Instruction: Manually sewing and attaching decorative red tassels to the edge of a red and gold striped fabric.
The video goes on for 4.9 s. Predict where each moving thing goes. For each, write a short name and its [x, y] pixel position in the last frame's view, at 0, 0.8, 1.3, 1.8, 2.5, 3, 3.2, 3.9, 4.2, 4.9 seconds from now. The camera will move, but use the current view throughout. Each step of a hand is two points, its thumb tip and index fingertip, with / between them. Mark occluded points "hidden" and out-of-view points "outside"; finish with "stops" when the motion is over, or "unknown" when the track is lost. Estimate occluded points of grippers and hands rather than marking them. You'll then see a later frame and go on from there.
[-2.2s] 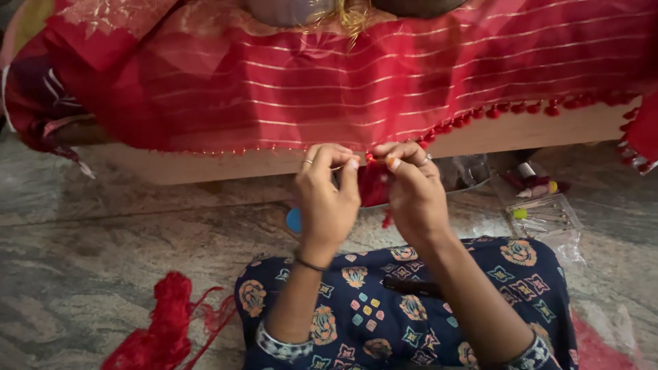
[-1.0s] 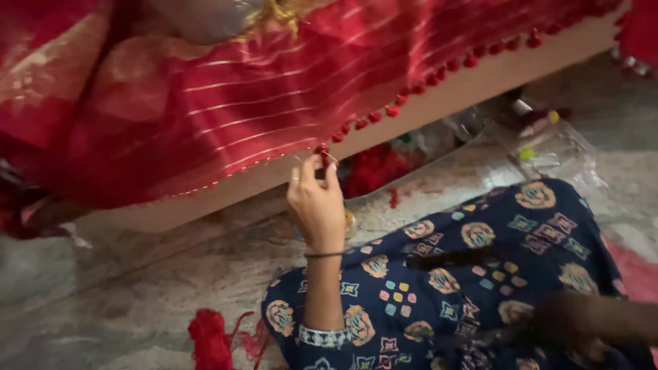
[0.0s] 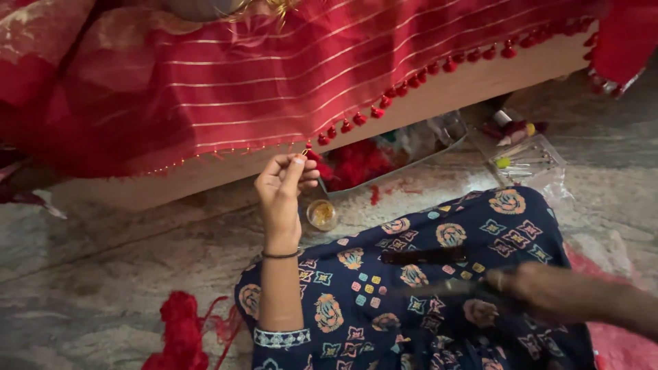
large black-handled scissors: [475, 287] [398, 222] [427, 208] [439, 166] [395, 160] [405, 165] [408, 169] hidden hidden hidden
small bundle of red tassel thread: [318, 163] [319, 179] [318, 147] [328, 180] [319, 189] [323, 179] [323, 186] [364, 187] [391, 213] [471, 232]
red and gold striped fabric: [288, 82] [291, 74] [303, 67] [304, 70] [291, 75] [294, 81] [289, 66] [289, 66] [289, 66] [280, 74]
left hand: [295, 159]/[300, 159] [296, 159]/[298, 163] [310, 129]/[302, 123] [325, 160]/[338, 160] [316, 169]/[330, 172] [319, 166]/[328, 170] [314, 166]/[322, 168] [351, 172]/[364, 169] [347, 165]/[353, 162] [299, 129]/[300, 124]
right hand: [520, 306]/[497, 287] [415, 243]/[423, 254] [451, 231]/[457, 243] [469, 211]/[479, 179] [429, 204]/[430, 156] [430, 206]/[459, 171] [429, 210]/[457, 184] [385, 239]/[391, 200] [418, 232]/[416, 220] [518, 269]/[495, 248]

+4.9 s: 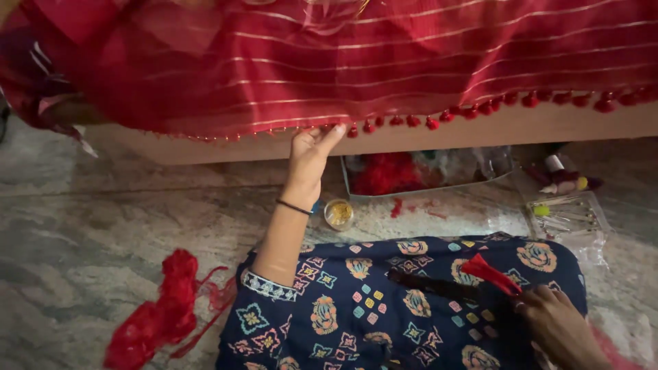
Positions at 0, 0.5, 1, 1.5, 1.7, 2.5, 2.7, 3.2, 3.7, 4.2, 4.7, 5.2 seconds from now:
small bundle of red tassel thread: [491, 274] [446, 242] [363, 183] hidden hidden hidden hidden hidden [343, 169] [342, 150] [332, 140] [329, 150]
red and gold striped fabric: [339, 67] [342, 58] [333, 46] [320, 56] [319, 58] [317, 55] [318, 54] [320, 59] [307, 49] [319, 34] [314, 38] [295, 48]
left hand: [341, 128]/[344, 121] [335, 126]/[337, 119] [332, 147]/[332, 147] [333, 162]/[330, 164] [331, 163]/[329, 163] [331, 162]/[329, 164] [332, 161]/[329, 164] [332, 162]/[332, 165] [334, 161]/[326, 146] [340, 151]/[354, 145] [330, 149]/[349, 128] [331, 145]/[351, 135]
right hand: [533, 329]/[514, 300] [456, 265]/[453, 245] [357, 158]/[353, 152] [353, 154]/[350, 150] [353, 157]/[350, 151] [352, 156]/[348, 149] [352, 156]/[350, 150] [351, 158]/[350, 151] [345, 153]/[347, 148] [338, 132]/[333, 118] [335, 112]/[332, 102] [329, 118]/[326, 110]

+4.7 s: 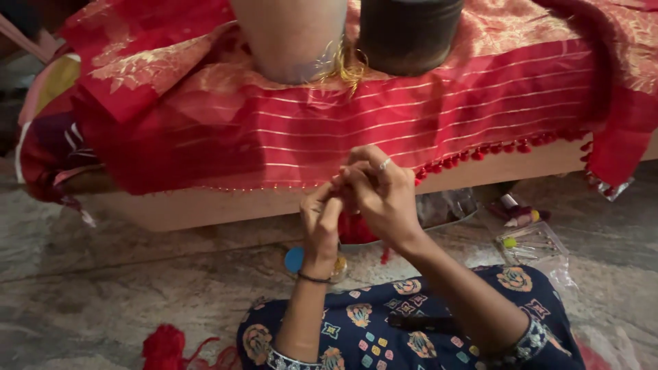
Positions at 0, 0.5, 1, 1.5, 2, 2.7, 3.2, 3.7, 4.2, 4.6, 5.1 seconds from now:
small bundle of red tassel thread: [344, 188] [346, 194] [354, 194] [348, 190] [352, 192] [352, 188] [353, 190] [354, 225] [341, 220] [341, 212] [340, 212]
red and gold striped fabric: [347, 123] [344, 128] [346, 125] [347, 124] [344, 136] [342, 134] [340, 137] [347, 141] [339, 137] [336, 133] [335, 134]
left hand: [339, 195]/[352, 179] [343, 192]/[356, 184] [351, 193]/[363, 185] [351, 198]/[361, 188] [350, 204]/[365, 205] [348, 206]/[364, 213] [346, 211]/[361, 217] [344, 219]/[340, 196] [337, 216]/[326, 219] [331, 218]/[328, 207] [314, 205]/[318, 205]
right hand: [350, 167]/[348, 161] [350, 171]/[347, 166] [370, 174]/[366, 170] [356, 180]/[346, 175] [362, 156]/[351, 154] [359, 126]/[356, 133] [365, 123]/[359, 124] [388, 239]/[380, 245] [358, 230]/[348, 231] [344, 208]/[334, 213] [342, 220]/[332, 231]

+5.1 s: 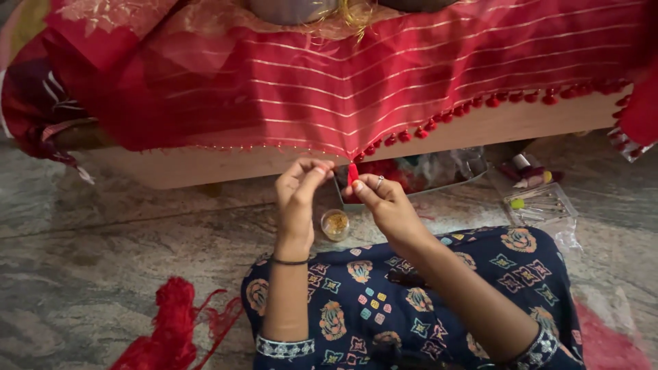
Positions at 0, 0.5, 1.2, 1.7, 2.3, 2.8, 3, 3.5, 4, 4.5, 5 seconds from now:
small bundle of red tassel thread: [353, 175] [350, 174] [354, 177] [356, 175] [373, 173] [352, 159] [351, 157] [350, 179] [333, 190] [344, 177] [349, 167]
red and gold striped fabric: [347, 84] [337, 87] [340, 90] [345, 89] [341, 89] [339, 96] [339, 96] [337, 91] [331, 99] [341, 93] [330, 91]
left hand: [324, 167]/[328, 166] [343, 171]/[342, 173] [343, 169]/[339, 170] [341, 167]/[345, 177] [343, 170]/[347, 170] [336, 181]/[343, 179] [335, 182]/[344, 182] [334, 177]/[342, 176] [331, 186]/[341, 182] [330, 187]/[328, 170] [335, 171]/[345, 167]
right hand: [355, 183]/[344, 195] [353, 182]/[344, 191] [359, 185]/[350, 194] [361, 184]/[352, 192] [400, 179]/[395, 200] [376, 137]/[377, 154] [373, 134]/[373, 152] [364, 184]/[365, 205] [360, 217]/[355, 209] [347, 176]/[336, 179] [354, 206]/[350, 193]

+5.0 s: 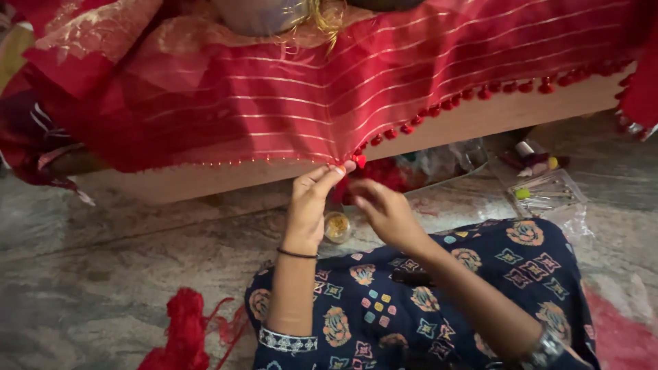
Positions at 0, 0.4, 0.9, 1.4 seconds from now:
dark comb: [411, 280] [409, 277] [416, 155] [409, 202]
small bundle of red tassel thread: [353, 168] [349, 177] [344, 185] [348, 186]
right hand: [360, 206]/[356, 194] [427, 283]/[416, 266] [382, 194]/[356, 177] [399, 191]/[391, 184]

